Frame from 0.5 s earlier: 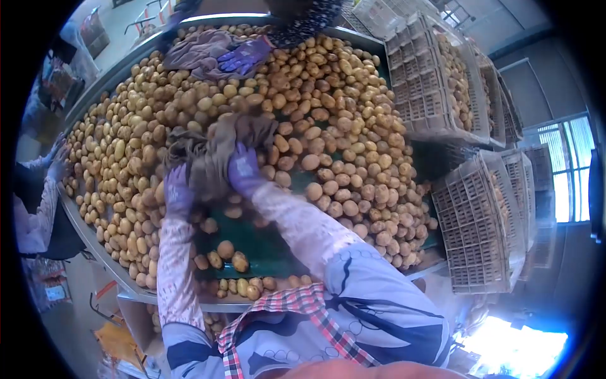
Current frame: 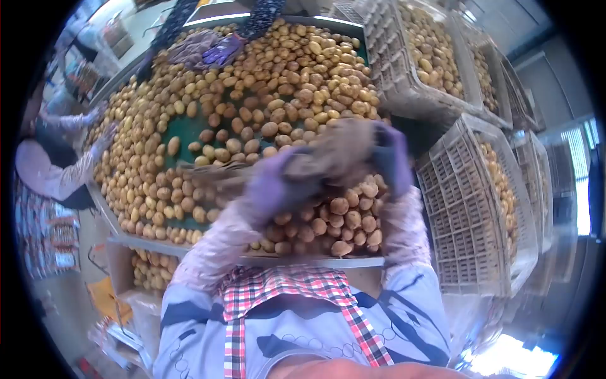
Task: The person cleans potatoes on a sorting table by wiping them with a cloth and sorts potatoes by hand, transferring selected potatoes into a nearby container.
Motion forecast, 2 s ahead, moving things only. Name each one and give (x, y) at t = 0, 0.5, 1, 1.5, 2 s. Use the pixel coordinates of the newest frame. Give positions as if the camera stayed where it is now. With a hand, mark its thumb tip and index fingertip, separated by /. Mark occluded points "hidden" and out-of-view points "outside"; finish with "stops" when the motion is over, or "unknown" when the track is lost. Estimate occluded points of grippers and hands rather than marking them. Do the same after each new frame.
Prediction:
brown wiping cloth: (327, 159) (288, 173) (163, 143) (219, 170) (358, 205)
left hand: (315, 184)/(309, 152) (271, 201)/(273, 192) (154, 154)/(147, 155) (208, 199)/(206, 192) (363, 251)/(366, 245)
right hand: (360, 145)/(355, 129) (336, 157)/(336, 140) (168, 102)/(171, 94) (249, 171)/(248, 156) (417, 208)/(419, 201)

